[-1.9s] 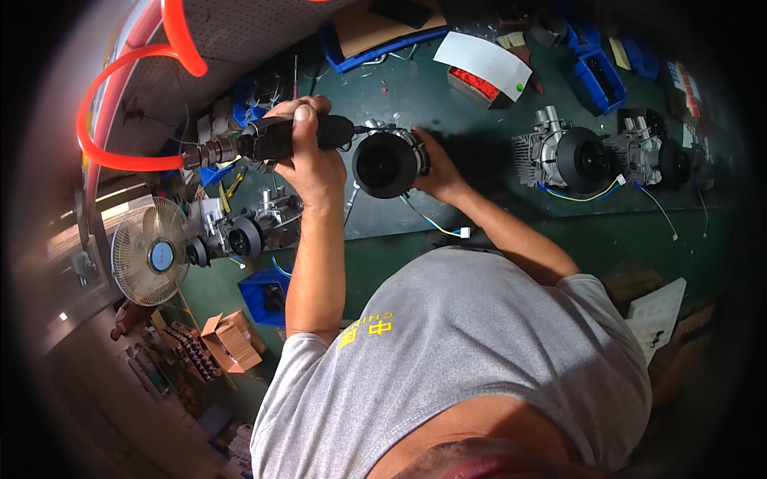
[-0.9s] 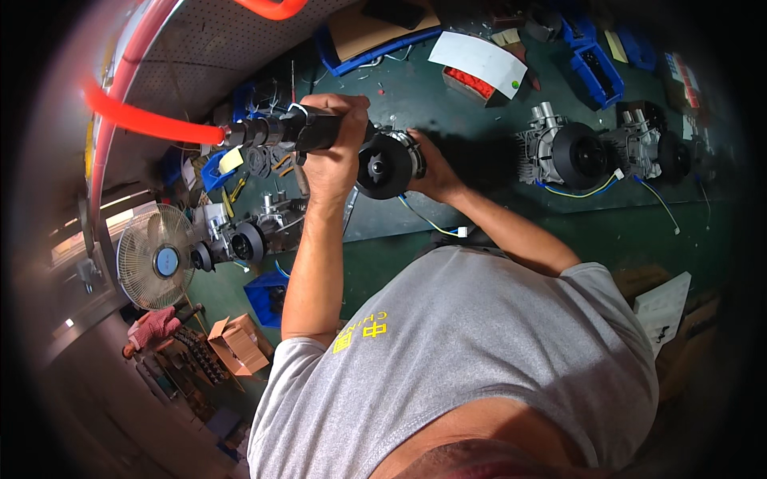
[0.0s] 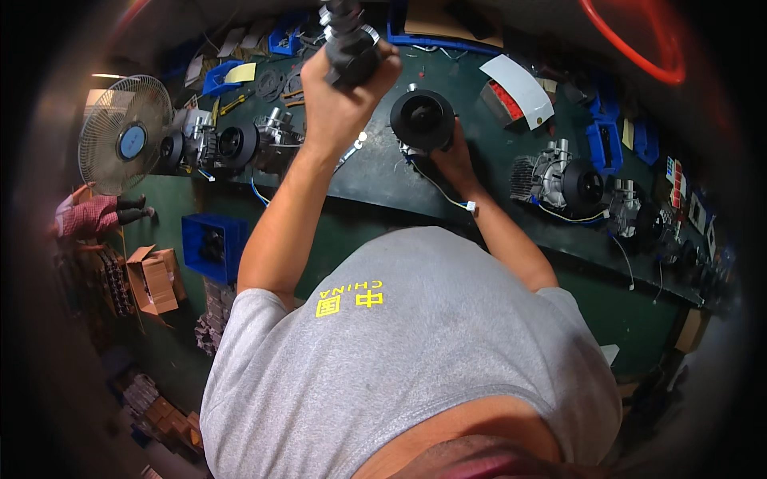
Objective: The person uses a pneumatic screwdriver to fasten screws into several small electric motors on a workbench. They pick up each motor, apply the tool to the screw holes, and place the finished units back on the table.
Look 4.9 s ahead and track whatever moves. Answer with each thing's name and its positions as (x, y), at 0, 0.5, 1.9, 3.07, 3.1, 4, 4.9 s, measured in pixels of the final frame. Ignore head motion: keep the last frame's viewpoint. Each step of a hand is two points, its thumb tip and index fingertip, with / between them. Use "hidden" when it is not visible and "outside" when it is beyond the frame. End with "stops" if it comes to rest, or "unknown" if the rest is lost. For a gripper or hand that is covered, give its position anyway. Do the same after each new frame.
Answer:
black pneumatic screwdriver with orange hose: (352, 57) (322, 129) (387, 124) (415, 112) (410, 112) (388, 111) (382, 114)
metal motor with black fan wheel: (423, 123) (426, 123) (435, 127) (449, 145) (446, 146) (429, 138) (434, 124)
left hand: (397, 62)/(392, 55) (362, 112)/(352, 107) (424, 127)/(412, 120) (441, 122)/(425, 108) (438, 121)/(422, 109) (423, 119)/(413, 98) (412, 116)/(405, 109)

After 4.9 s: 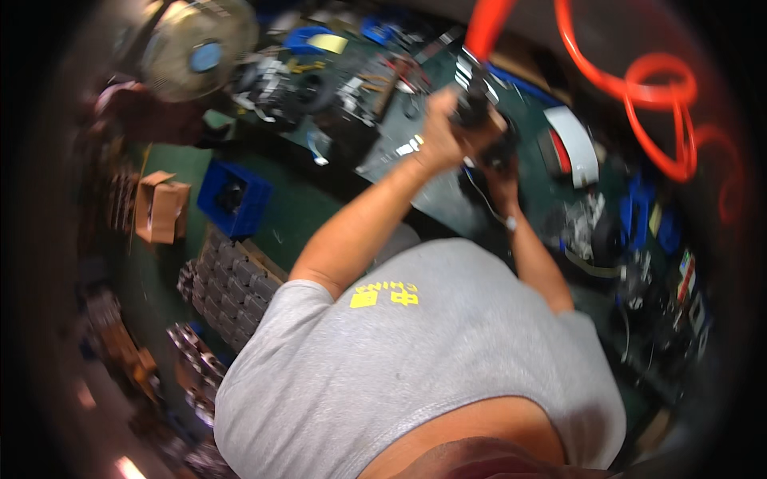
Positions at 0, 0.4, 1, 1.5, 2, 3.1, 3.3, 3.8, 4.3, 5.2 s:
black pneumatic screwdriver with orange hose: (471, 110) (467, 101) (472, 92) (496, 37) (490, 28) (490, 20) (489, 19) (490, 20) (497, 23) (511, 31)
metal motor with black fan wheel: (494, 150) (492, 144) (491, 142) (491, 127) (491, 126) (492, 121) (491, 120) (491, 121) (493, 123) (494, 132)
left hand: (496, 121)/(491, 115) (499, 119)/(490, 113) (499, 108)/(493, 108) (516, 49)/(510, 45) (511, 36)/(506, 40) (510, 27)/(505, 36) (510, 27)/(505, 35) (510, 28)/(505, 35) (516, 34)/(513, 38) (530, 47)/(525, 39)
right hand: (480, 162)/(499, 141) (479, 160)/(501, 141) (480, 155)/(500, 138) (488, 132)/(498, 120) (488, 125)/(496, 117) (491, 118)/(495, 112) (491, 117)/(495, 111) (489, 118)/(493, 113) (490, 121)/(497, 114) (498, 124)/(501, 116)

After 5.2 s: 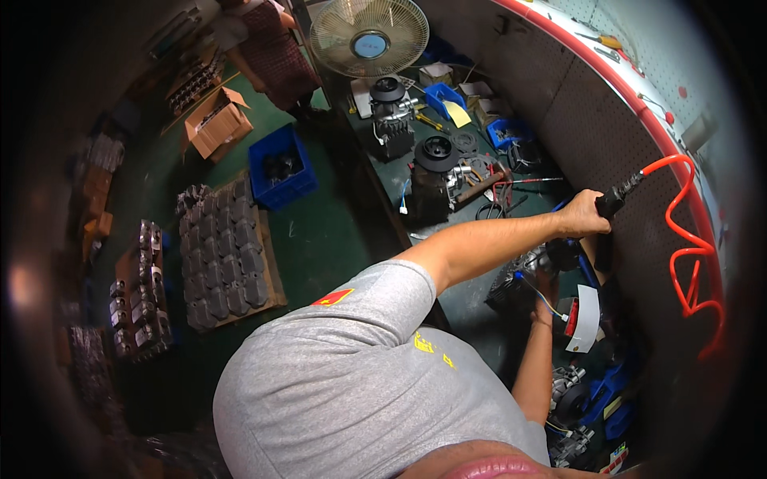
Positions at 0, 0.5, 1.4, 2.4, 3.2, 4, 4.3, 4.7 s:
black pneumatic screwdriver with orange hose: (603, 208) (607, 207) (601, 201) (587, 217) (589, 216) (592, 210) (593, 199) (594, 198)
left hand: (607, 228)/(607, 220) (608, 230)/(607, 222) (606, 226)/(604, 219) (606, 217)/(599, 218) (604, 218)/(597, 219) (604, 216)/(598, 220) (606, 204)/(600, 206) (607, 202)/(600, 205)

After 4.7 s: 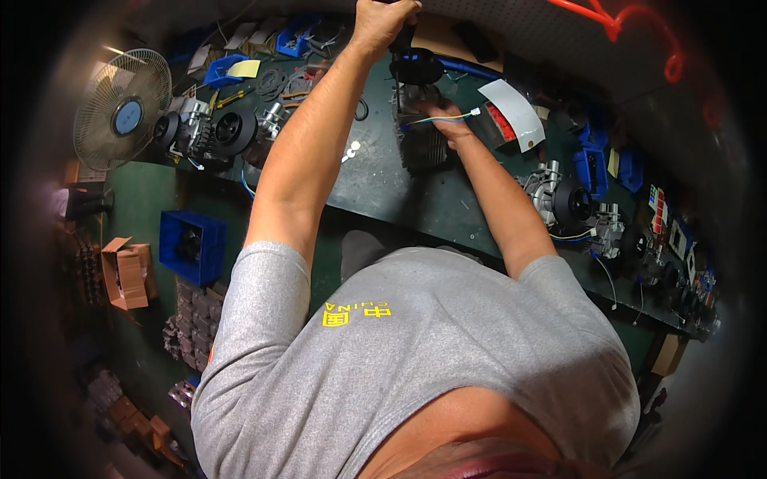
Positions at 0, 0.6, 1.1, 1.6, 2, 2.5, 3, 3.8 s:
black pneumatic screwdriver with orange hose: (399, 12) (403, 56) (401, 116) (413, 115) (408, 119) (401, 129) (401, 126) (390, 116)
metal motor with black fan wheel: (418, 104) (426, 127) (426, 136) (423, 175) (433, 151) (433, 151) (433, 151) (419, 135)
left hand: (416, 3)/(413, 11) (437, 68)/(432, 64) (435, 116)/(428, 113) (446, 124)/(418, 91) (411, 142)/(387, 129) (383, 128)/(364, 152) (377, 123)/(364, 138) (439, 117)/(432, 110)
right hand: (416, 102)/(419, 99) (419, 142)/(431, 118) (442, 146)/(462, 128) (404, 153)/(400, 124) (409, 144)/(403, 111) (402, 161)/(396, 100) (405, 161)/(395, 100) (430, 161)/(463, 127)

